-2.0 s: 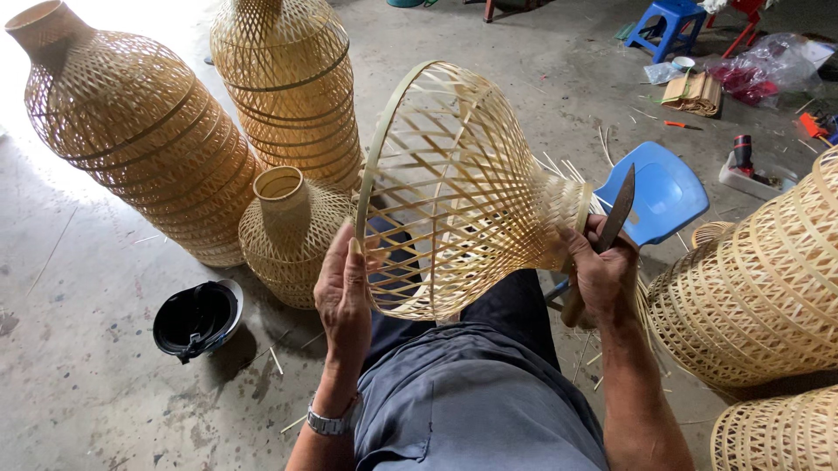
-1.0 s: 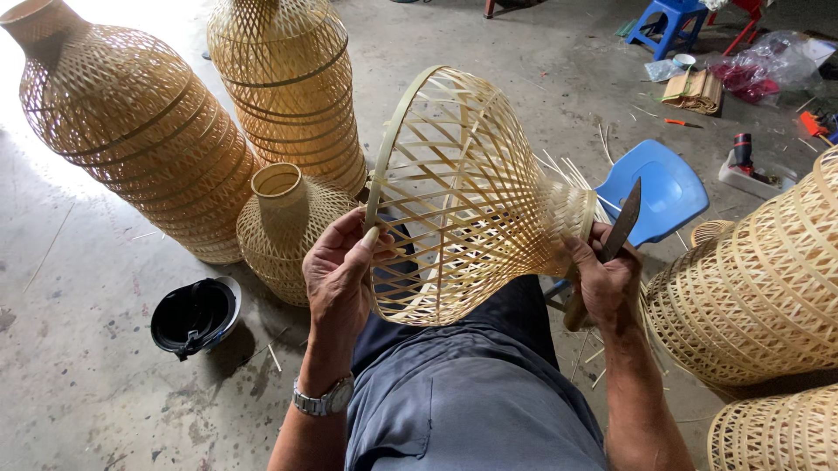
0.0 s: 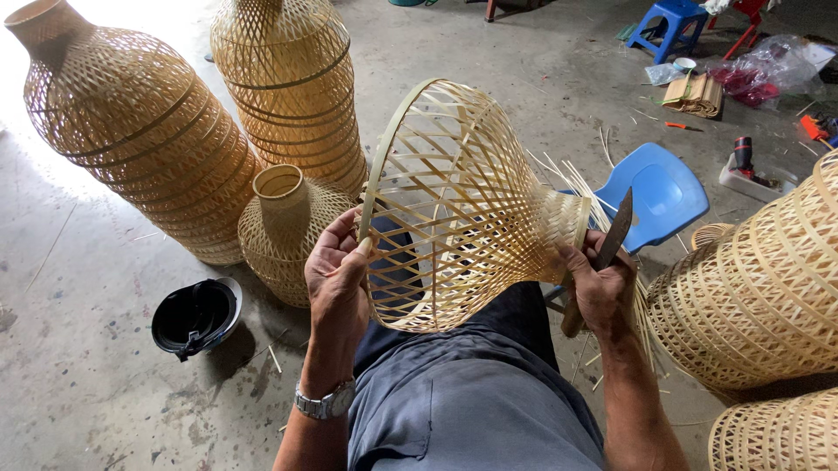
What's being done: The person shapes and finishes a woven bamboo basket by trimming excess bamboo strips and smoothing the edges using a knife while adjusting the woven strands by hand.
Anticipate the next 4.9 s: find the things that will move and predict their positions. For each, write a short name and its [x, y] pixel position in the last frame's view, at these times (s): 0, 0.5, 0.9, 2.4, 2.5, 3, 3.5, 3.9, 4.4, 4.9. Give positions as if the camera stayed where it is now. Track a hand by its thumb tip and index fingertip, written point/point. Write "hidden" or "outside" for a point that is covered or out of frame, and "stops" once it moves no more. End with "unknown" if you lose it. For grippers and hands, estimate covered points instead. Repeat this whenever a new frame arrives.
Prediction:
left hand: [366, 241]/[363, 211] [392, 248]/[333, 206] [388, 245]/[323, 198] [363, 244]/[353, 216] [363, 248]/[358, 216] [366, 247]/[353, 206] [367, 236]/[355, 198] [361, 204]/[366, 181] [347, 205]/[361, 193] [346, 221]/[364, 207]
right hand: [562, 245]/[562, 234] [562, 250]/[565, 242] [559, 255]/[564, 245] [561, 253]/[563, 243] [562, 253]/[564, 240] [561, 254]/[563, 240] [562, 252]/[562, 237] [558, 248]/[558, 236] [554, 250]/[557, 251] [566, 252]/[571, 250]

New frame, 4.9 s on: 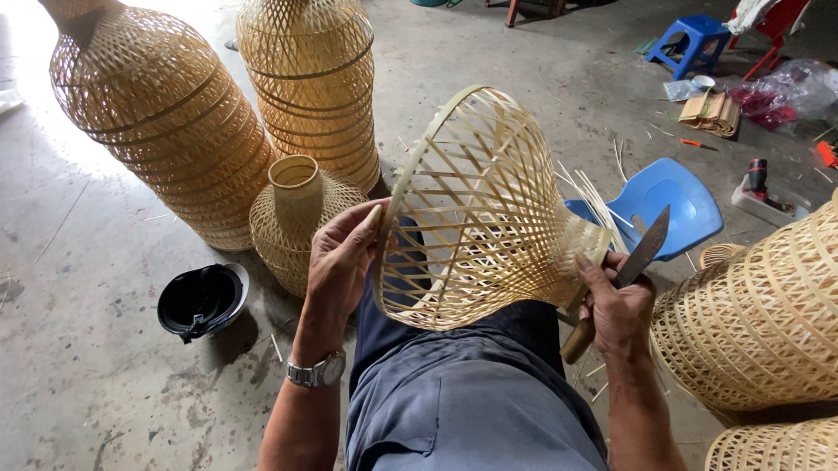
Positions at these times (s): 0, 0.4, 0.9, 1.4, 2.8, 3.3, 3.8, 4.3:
flared open-weave bamboo basket: [482, 216] [496, 217] [499, 214] [512, 205] [504, 196] [470, 193] [481, 195] [483, 199]
wooden-handled knife: [623, 279] [629, 280] [624, 278] [518, 264] [486, 236] [581, 245] [488, 269] [474, 284]
left hand: [369, 216]/[387, 203] [396, 234]/[406, 208] [418, 216]/[419, 199] [437, 215]/[446, 198] [427, 221]/[433, 199] [386, 206]/[385, 188] [398, 208]/[393, 187] [399, 210]/[397, 191]
right hand: [583, 261]/[588, 259] [594, 259]/[598, 256] [589, 262]/[596, 263] [494, 256]/[491, 247] [466, 229]/[459, 218] [550, 230]/[541, 220] [467, 255]/[477, 230] [460, 264]/[464, 235]

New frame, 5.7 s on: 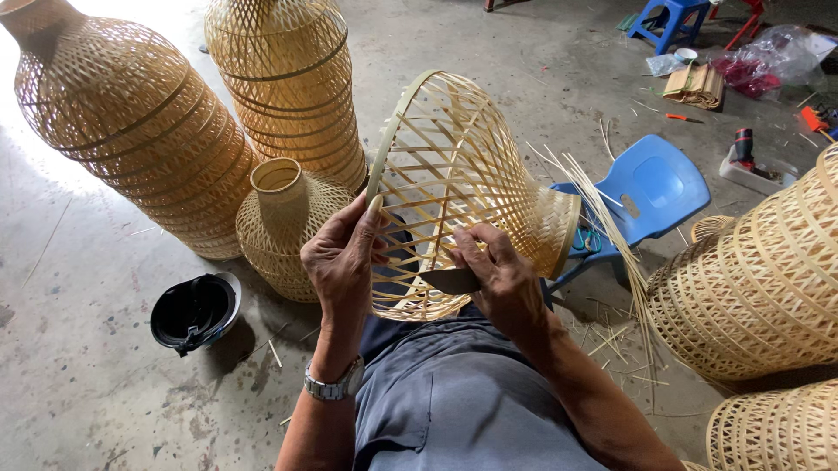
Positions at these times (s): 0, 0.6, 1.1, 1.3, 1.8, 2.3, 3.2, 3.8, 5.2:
flared open-weave bamboo basket: [463, 196] [438, 196] [442, 198] [441, 196] [442, 197] [438, 195] [439, 203] [454, 206] [443, 205]
wooden-handled knife: [471, 280] [523, 254] [561, 235] [562, 233] [568, 241] [567, 246] [566, 245] [582, 246] [574, 253]
left hand: [373, 212]/[370, 193] [340, 206]/[338, 186] [342, 216]/[349, 186] [356, 216]/[351, 190] [347, 222]/[351, 205] [332, 228]/[345, 216] [358, 227]/[345, 207] [356, 231]/[364, 210] [335, 242]/[353, 227]
right hand: [449, 261]/[447, 233] [542, 211]/[569, 189] [528, 233]/[527, 238] [530, 233]/[532, 245] [533, 241]/[541, 257] [534, 243]/[534, 259] [535, 241]/[535, 258] [551, 232]/[553, 254] [545, 242]/[537, 248]

